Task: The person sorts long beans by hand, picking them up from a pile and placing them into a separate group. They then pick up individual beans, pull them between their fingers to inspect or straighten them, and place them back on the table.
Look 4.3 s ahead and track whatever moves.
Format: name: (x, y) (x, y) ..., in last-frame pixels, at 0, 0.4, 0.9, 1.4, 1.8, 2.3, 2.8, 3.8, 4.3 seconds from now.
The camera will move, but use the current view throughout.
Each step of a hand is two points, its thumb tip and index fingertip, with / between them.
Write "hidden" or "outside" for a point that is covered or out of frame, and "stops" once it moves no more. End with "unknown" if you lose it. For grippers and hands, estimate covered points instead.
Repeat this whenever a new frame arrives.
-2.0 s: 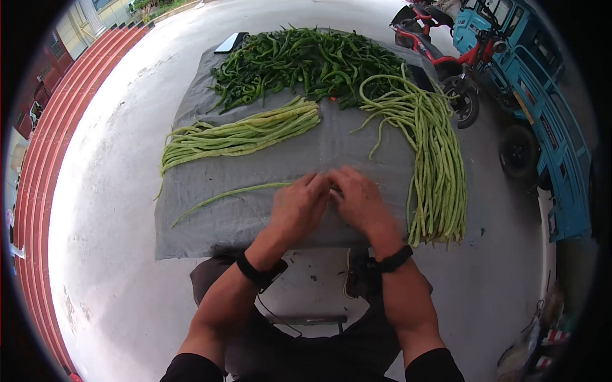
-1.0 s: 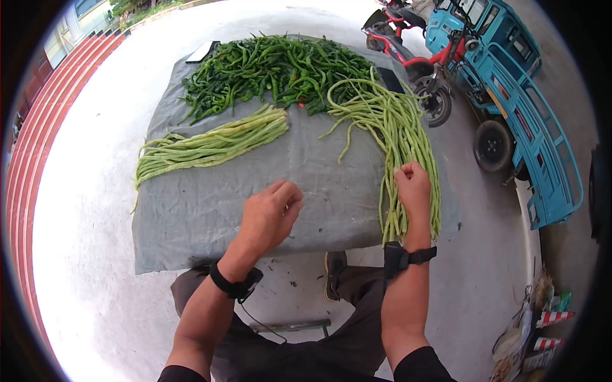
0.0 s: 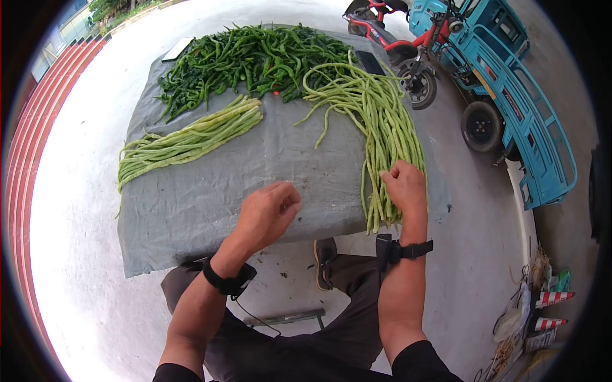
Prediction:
thick pale green long bean: hidden hidden hidden hidden (179, 160) (181, 170) (184, 183) (184, 201) (201, 181)
left hand: (296, 207)/(294, 202) (284, 204)/(283, 196) (230, 176)/(222, 159) (219, 168)/(208, 153) (205, 163)/(199, 152) (205, 164)/(200, 156) (219, 178)/(216, 171) (262, 191)/(263, 181) (285, 204)/(285, 192)
right hand: (383, 174)/(394, 179) (370, 170)/(382, 173) (325, 168)/(335, 167) (317, 170)/(326, 168) (315, 174)/(323, 170) (312, 174)/(321, 170) (309, 176)/(318, 171) (286, 192)/(285, 181) (302, 172)/(305, 165)

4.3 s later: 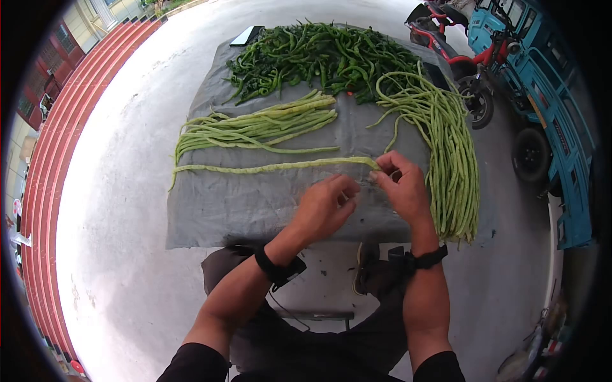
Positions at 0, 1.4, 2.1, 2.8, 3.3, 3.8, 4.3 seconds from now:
thick pale green long bean: (273, 167) (273, 160) (280, 149) (282, 150) (283, 152) (285, 155) (287, 160)
left hand: (353, 203)/(355, 192) (345, 174)/(345, 166) (325, 159)/(324, 151) (325, 159)/(324, 150) (327, 162)/(326, 152) (330, 163)/(328, 154) (333, 165)/(336, 156)
right hand: (375, 175)/(378, 168) (365, 189)/(370, 182) (379, 171)/(382, 162) (389, 160)/(385, 153) (383, 161)/(380, 156) (362, 163)/(361, 157) (362, 163)/(359, 164)

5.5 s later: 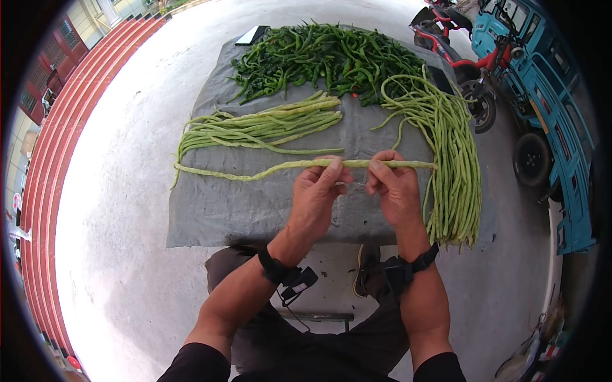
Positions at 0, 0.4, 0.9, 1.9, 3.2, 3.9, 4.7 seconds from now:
thick pale green long bean: (298, 163) (301, 161) (304, 158) (305, 161) (318, 153) (325, 150) (337, 146)
left hand: (332, 162)/(341, 162) (327, 161)/(339, 165) (317, 157)/(331, 160) (316, 154)/(336, 151) (306, 150)/(321, 145) (302, 147)/(319, 141) (293, 145)/(313, 139)
right hand: (374, 162)/(374, 161) (380, 159)/(382, 159) (394, 156)/(395, 158) (413, 152)/(413, 150) (442, 152)/(443, 149) (456, 152)/(453, 152) (469, 155)/(465, 156)

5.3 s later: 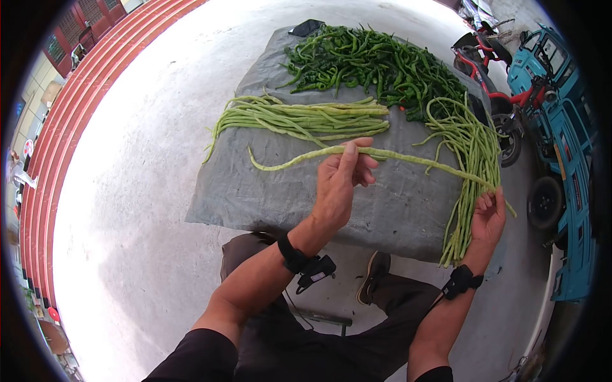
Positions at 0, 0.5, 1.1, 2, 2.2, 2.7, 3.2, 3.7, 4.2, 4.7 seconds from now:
thick pale green long bean: (388, 154) (392, 156) (391, 157) (392, 157) (392, 158) (397, 165) (393, 161) (392, 161) (387, 161) (387, 158)
left hand: (349, 144)/(370, 143) (339, 140)/(363, 138) (334, 140)/(356, 137) (318, 134)/(341, 131) (313, 133)/(336, 130) (313, 129)/(332, 129) (317, 127)/(334, 128) (315, 125)/(329, 123) (310, 123)/(318, 114) (303, 119)/(318, 112)
right hand: (500, 191)/(497, 189) (505, 193)/(500, 195) (505, 194)/(501, 195) (507, 196)/(503, 199) (507, 197)/(503, 200) stops

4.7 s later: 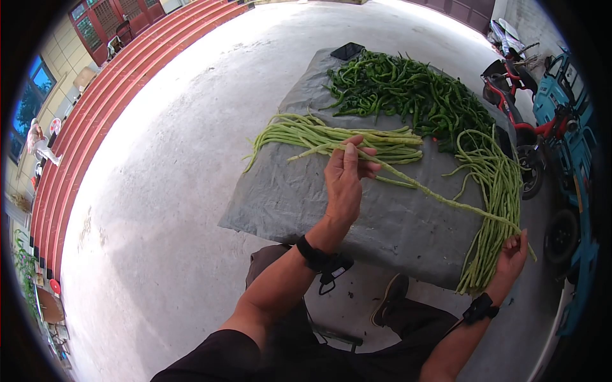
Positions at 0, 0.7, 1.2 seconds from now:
left hand: (349, 144)/(363, 139) (325, 137)/(344, 130) (320, 136)/(341, 131)

